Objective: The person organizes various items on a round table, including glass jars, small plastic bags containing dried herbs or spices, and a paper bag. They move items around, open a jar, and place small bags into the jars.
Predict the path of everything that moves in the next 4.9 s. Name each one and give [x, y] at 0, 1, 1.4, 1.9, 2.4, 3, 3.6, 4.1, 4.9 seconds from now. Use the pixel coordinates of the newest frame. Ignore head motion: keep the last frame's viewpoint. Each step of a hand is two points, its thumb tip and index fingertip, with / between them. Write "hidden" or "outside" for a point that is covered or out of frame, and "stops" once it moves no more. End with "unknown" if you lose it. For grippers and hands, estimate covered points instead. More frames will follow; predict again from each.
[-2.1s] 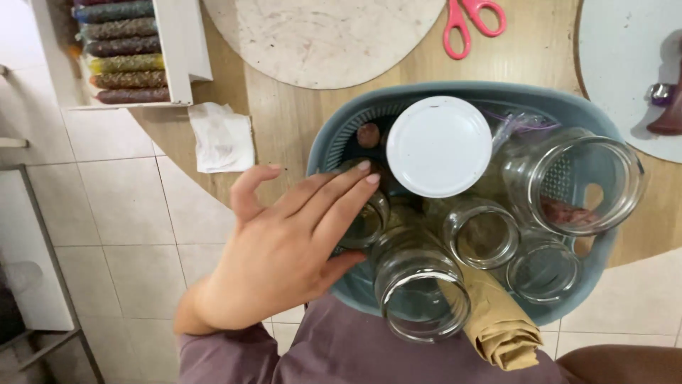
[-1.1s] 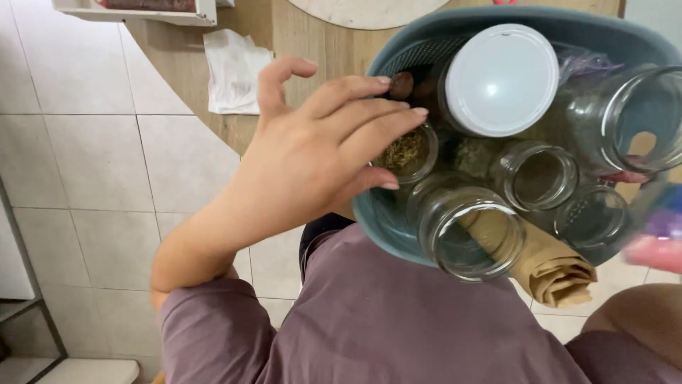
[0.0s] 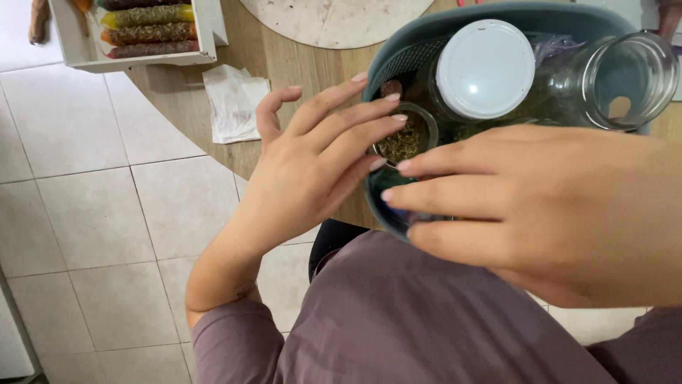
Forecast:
bunch of small bottles with colored caps: [403, 208] [408, 194] [418, 113] [408, 63] [399, 74] [396, 83] [407, 82] [413, 87] [410, 92]
left hand: [379, 149]/[399, 121] [390, 185]/[382, 217] [419, 70]/[414, 74] [394, 30]/[407, 24] [384, 42]/[394, 55] [379, 65]/[391, 67] [377, 75]/[392, 64] [366, 62]/[373, 93] [387, 74]/[377, 96]
right hand: [462, 239]/[427, 231] [424, 199]/[458, 203] [424, 120]/[437, 108] [423, 56]/[439, 46] [413, 82]/[437, 69] [405, 81]/[428, 72] [424, 91]/[430, 77] [426, 98]/[445, 78] [431, 84]/[446, 89]

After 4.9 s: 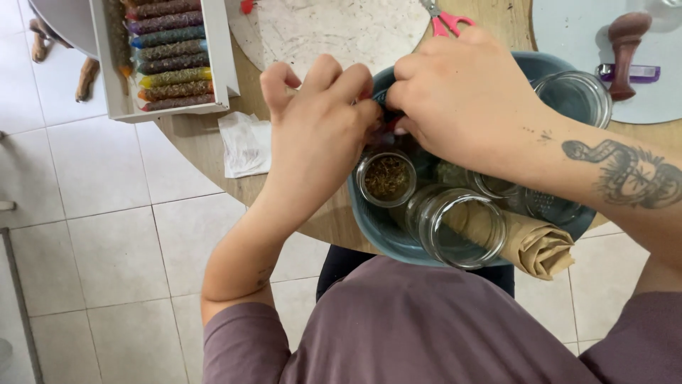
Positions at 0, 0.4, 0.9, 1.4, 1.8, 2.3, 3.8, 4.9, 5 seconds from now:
teal plastic basket: [476, 160] [476, 160] [476, 160] [476, 160] [476, 160] [476, 160] [444, 155] [485, 170] [487, 173]
bunch of small bottles with colored caps: [388, 124] [385, 122] [393, 105] stops
left hand: [364, 110]/[357, 128] [371, 144]/[369, 164] [370, 147]/[366, 158] [410, 134]/[374, 145] [397, 81]/[415, 100] [359, 135]/[339, 73] [428, 162]/[431, 111] outside outside
right hand: [406, 116]/[420, 120] [406, 124]/[421, 111] [499, 261]/[479, 242] [485, 238]/[484, 239] [487, 238]/[487, 237] outside/[678, 96] [475, 145]/[480, 140] outside outside

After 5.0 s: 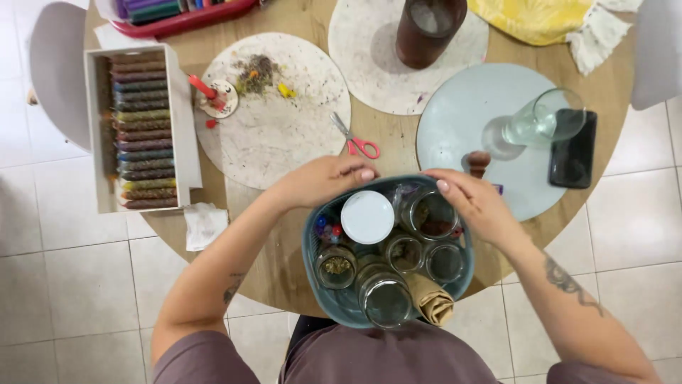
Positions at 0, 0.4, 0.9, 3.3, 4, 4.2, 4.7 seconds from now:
teal plastic basket: [388, 250] [385, 225] stops
small bag of pale dried herbs: hidden hidden hidden hidden [175, 257] [147, 302] [215, 319]
flat bag of green dried herbs: hidden hidden outside outside [276, 238] [400, 269] [517, 311]
labeled bag of purple dried petals: hidden hidden outside outside [301, 300] [406, 355] outside
left hand: [371, 172]/[376, 176] [272, 285]/[278, 266] [232, 326]/[246, 311] outside/[14, 130] [174, 247]/[187, 234] [126, 298]/[147, 266] [209, 323]/[211, 290]
right hand: [441, 181]/[424, 168] [437, 185]/[423, 171] [402, 143]/[398, 132] outside [340, 226]/[340, 192] [429, 259]/[434, 238] [533, 296]/[527, 273]

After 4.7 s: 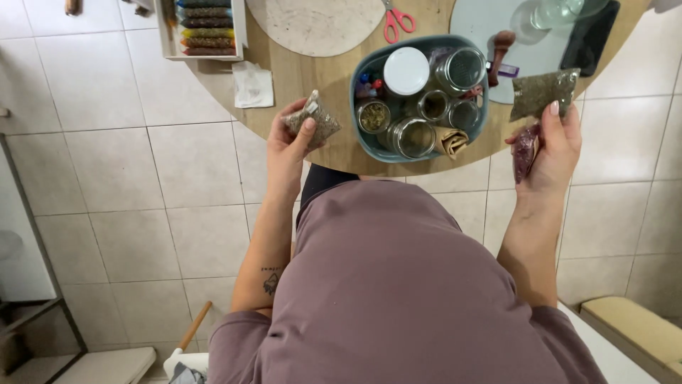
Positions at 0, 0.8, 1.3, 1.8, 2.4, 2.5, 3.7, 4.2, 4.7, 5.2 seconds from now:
small bag of pale dried herbs: [312, 124] [372, 97] [411, 92] [399, 113] [392, 112] hidden hidden hidden hidden hidden
flat bag of green dried herbs: [543, 94] [511, 115] [505, 120] [429, 153] [382, 132] [383, 128] [387, 137] [358, 124] stops
labeled bag of purple dried petals: [524, 151] [504, 170] [497, 175] [470, 188] [421, 150] [405, 150] [400, 142] [486, 113] [413, 138] [413, 138]
left hand: [312, 122]/[306, 105] [360, 104]/[360, 90] [407, 102]/[406, 96] [404, 120]/[409, 111] [390, 127]/[382, 110] [393, 126]/[387, 110] [403, 149]/[384, 115] [356, 125]/[345, 103] [346, 130]/[342, 107] [345, 135]/[343, 111]
right hand: [550, 104]/[547, 96] [511, 126]/[517, 122] [508, 133]/[515, 130] [454, 159]/[457, 141] [428, 99]/[427, 100] [407, 102]/[417, 100] [400, 163]/[423, 116] [480, 117]/[511, 91] [430, 137]/[422, 127] [438, 133]/[436, 127]

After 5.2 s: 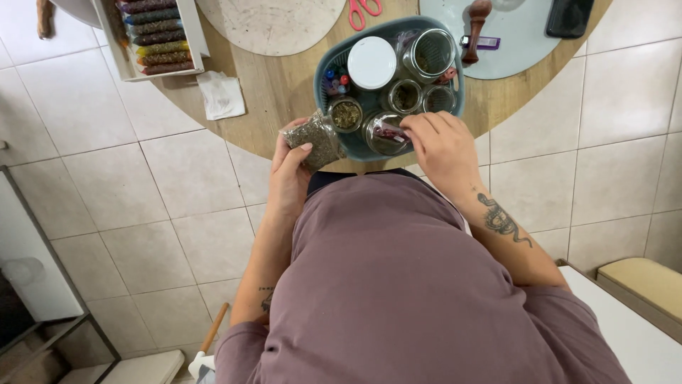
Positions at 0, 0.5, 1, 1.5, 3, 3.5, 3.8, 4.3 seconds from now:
small bag of pale dried herbs: hidden hidden hidden hidden [290, 139] [316, 145] [331, 153] [297, 173]
flat bag of green dried herbs: [313, 141] [320, 138] [314, 125] [312, 131] [298, 154] [393, 128] [339, 129] [299, 147]
left hand: [308, 146]/[304, 120] [314, 147]/[312, 118] [310, 131]/[306, 101] [308, 138]/[304, 112] [297, 155]/[282, 133] [324, 143]/[317, 126] [344, 159]/[345, 137] [305, 175]/[305, 156]
right hand: [407, 131]/[405, 124] [426, 122]/[409, 117] [466, 93]/[456, 88] [477, 92]/[466, 89] [389, 172]/[388, 145] [399, 131]/[411, 103] [382, 143]/[383, 119] [405, 175]/[407, 146]

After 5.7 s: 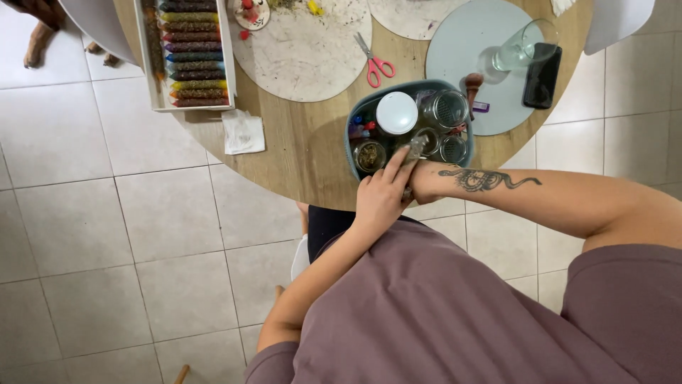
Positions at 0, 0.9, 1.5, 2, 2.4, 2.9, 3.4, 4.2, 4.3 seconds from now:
small bag of pale dried herbs: [406, 193] [394, 190] [399, 182] [353, 172] [350, 170] [358, 170] [375, 184] [387, 212] [380, 214]
flat bag of green dried herbs: [415, 150] [394, 146] [405, 147] [359, 141] [355, 140] [364, 141] [384, 162] [400, 195] [394, 195]
labeled bag of purple dried petals: hidden [438, 166] [425, 169] [542, 152] [545, 174] [543, 179] [468, 212] [417, 221] [411, 221]
left hand: [410, 190]/[413, 160] [412, 199]/[401, 154] [414, 182]/[412, 152] [373, 170]/[360, 149] [366, 166]/[353, 148] [374, 167]/[362, 149] [392, 186]/[385, 170] [412, 223]/[401, 208] [406, 223]/[394, 209]
right hand: [407, 208]/[414, 184] [468, 166]/[464, 162] [444, 171]/[451, 168] [572, 149]/[577, 153] [571, 163]/[575, 165] [568, 169]/[572, 171] [491, 190]/[501, 190] [409, 182]/[433, 144] [410, 183]/[434, 144]

